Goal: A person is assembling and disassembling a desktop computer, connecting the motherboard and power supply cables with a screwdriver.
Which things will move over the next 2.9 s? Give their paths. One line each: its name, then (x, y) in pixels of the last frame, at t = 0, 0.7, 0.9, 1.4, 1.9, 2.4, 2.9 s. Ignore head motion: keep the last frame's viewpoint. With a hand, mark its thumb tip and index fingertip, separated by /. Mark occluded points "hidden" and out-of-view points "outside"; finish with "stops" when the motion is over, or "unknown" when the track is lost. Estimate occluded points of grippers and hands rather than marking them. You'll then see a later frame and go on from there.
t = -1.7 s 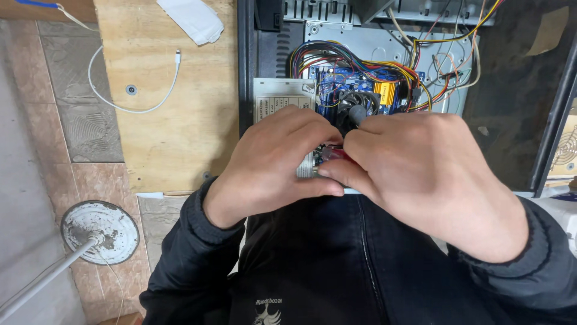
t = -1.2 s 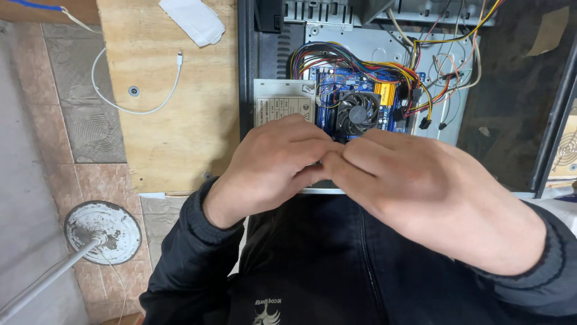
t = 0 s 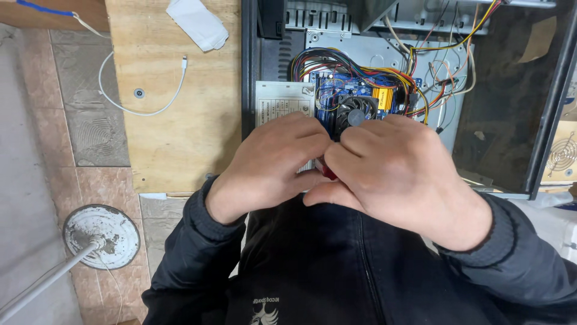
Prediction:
red-handled screwdriver: (326, 169) (320, 157) (320, 161) (320, 159) hidden hidden hidden
left hand: (333, 173)/(316, 162) (334, 171)/(325, 151) (339, 179)/(323, 153) (334, 171)/(318, 160) (333, 176)/(327, 159) (329, 169)/(325, 166) (334, 180)/(333, 163)
right hand: (304, 199)/(358, 172) (329, 158)/(357, 177) (303, 172)/(358, 174) (335, 181)/(323, 167) (321, 189)/(354, 183) (336, 182)/(326, 164) (319, 179)/(359, 183)

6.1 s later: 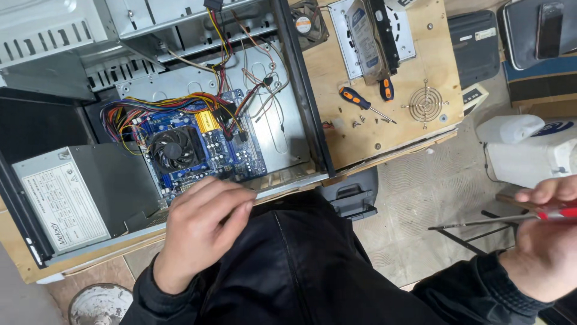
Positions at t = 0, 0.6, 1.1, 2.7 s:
red-handled screwdriver: (527, 216) (408, 200) (375, 163) (360, 228)
left hand: (251, 200)/(253, 199) (250, 193)/(253, 196) (249, 193)/(252, 196) (303, 255)/(308, 239)
right hand: outside/(565, 191) (360, 190)/(375, 155) (355, 146)/(353, 149) (321, 228)/(320, 227)

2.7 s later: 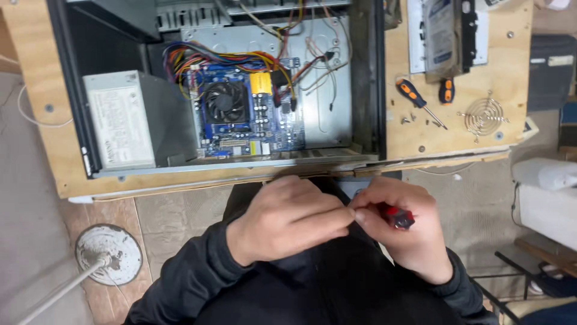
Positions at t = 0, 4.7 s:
red-handled screwdriver: (397, 217) (365, 237)
left hand: (339, 225)/(347, 211) (209, 186)/(224, 175)
right hand: (355, 208)/(354, 207) (434, 240)/(441, 241)

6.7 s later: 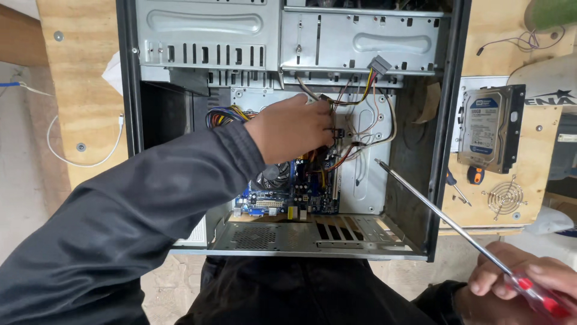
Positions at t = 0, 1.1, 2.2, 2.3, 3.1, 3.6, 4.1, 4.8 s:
red-handled screwdriver: (487, 253) (391, 168) (371, 141) (371, 141) (347, 133) (344, 138) (326, 139) (351, 142)
multicolored power cable bundle with connectors: (311, 135) (211, 109) stops
left hand: (314, 138)/(316, 141) (294, 185)/(312, 174) (295, 186)/(315, 173) (295, 187)/(315, 173) (294, 187)/(314, 173) (294, 186)/(314, 172) (300, 179)/(313, 173) (339, 149)/(347, 127)
right hand: (526, 267)/(502, 294) (402, 165)/(397, 162) (377, 135)/(375, 140) (377, 135)/(375, 139) (369, 144)/(361, 133) (341, 153)/(373, 146) (338, 161)/(332, 131) (335, 131)/(383, 164)

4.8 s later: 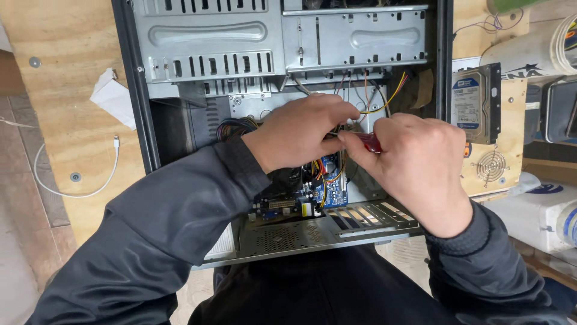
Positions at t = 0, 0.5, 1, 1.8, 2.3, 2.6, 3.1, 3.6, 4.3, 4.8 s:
left hand: (348, 147)/(352, 125) (354, 145)/(354, 140) (358, 150)/(348, 131) stops
right hand: (345, 131)/(395, 156) (383, 153)/(360, 131) (350, 139)/(395, 145) (348, 144)/(399, 148) (388, 147)/(371, 128) (349, 150)/(404, 150) (379, 143)/(378, 140) (352, 159)/(386, 134) (348, 152)/(393, 141) (353, 142)/(401, 150)

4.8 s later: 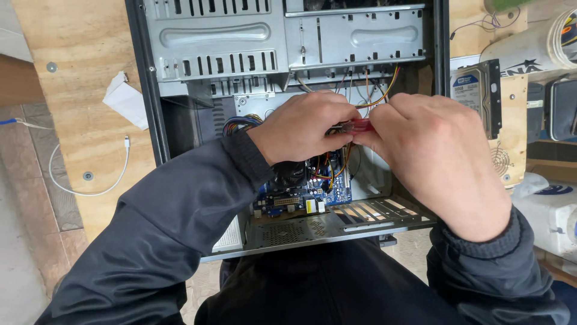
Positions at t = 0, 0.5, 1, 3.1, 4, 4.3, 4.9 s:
red-handled screwdriver: (355, 126) (353, 128) (354, 123) (535, 255) (377, 175) (378, 171) (378, 184)
multicolored power cable bundle with connectors: (243, 122) (243, 122) (243, 122) (325, 154) (317, 165) (317, 160) (315, 156)
left hand: (355, 138)/(352, 129) (349, 136)/(352, 129) (355, 138)/(351, 127) (316, 176)/(325, 154) (319, 179)/(313, 149) (318, 176)/(316, 121) (304, 151)/(314, 143)
right hand: (352, 134)/(399, 140) (386, 126)/(388, 134) (355, 127)/(398, 134) (572, 249)/(558, 269) (321, 162)/(317, 154) (324, 151)/(322, 149) (324, 147)/(325, 153)

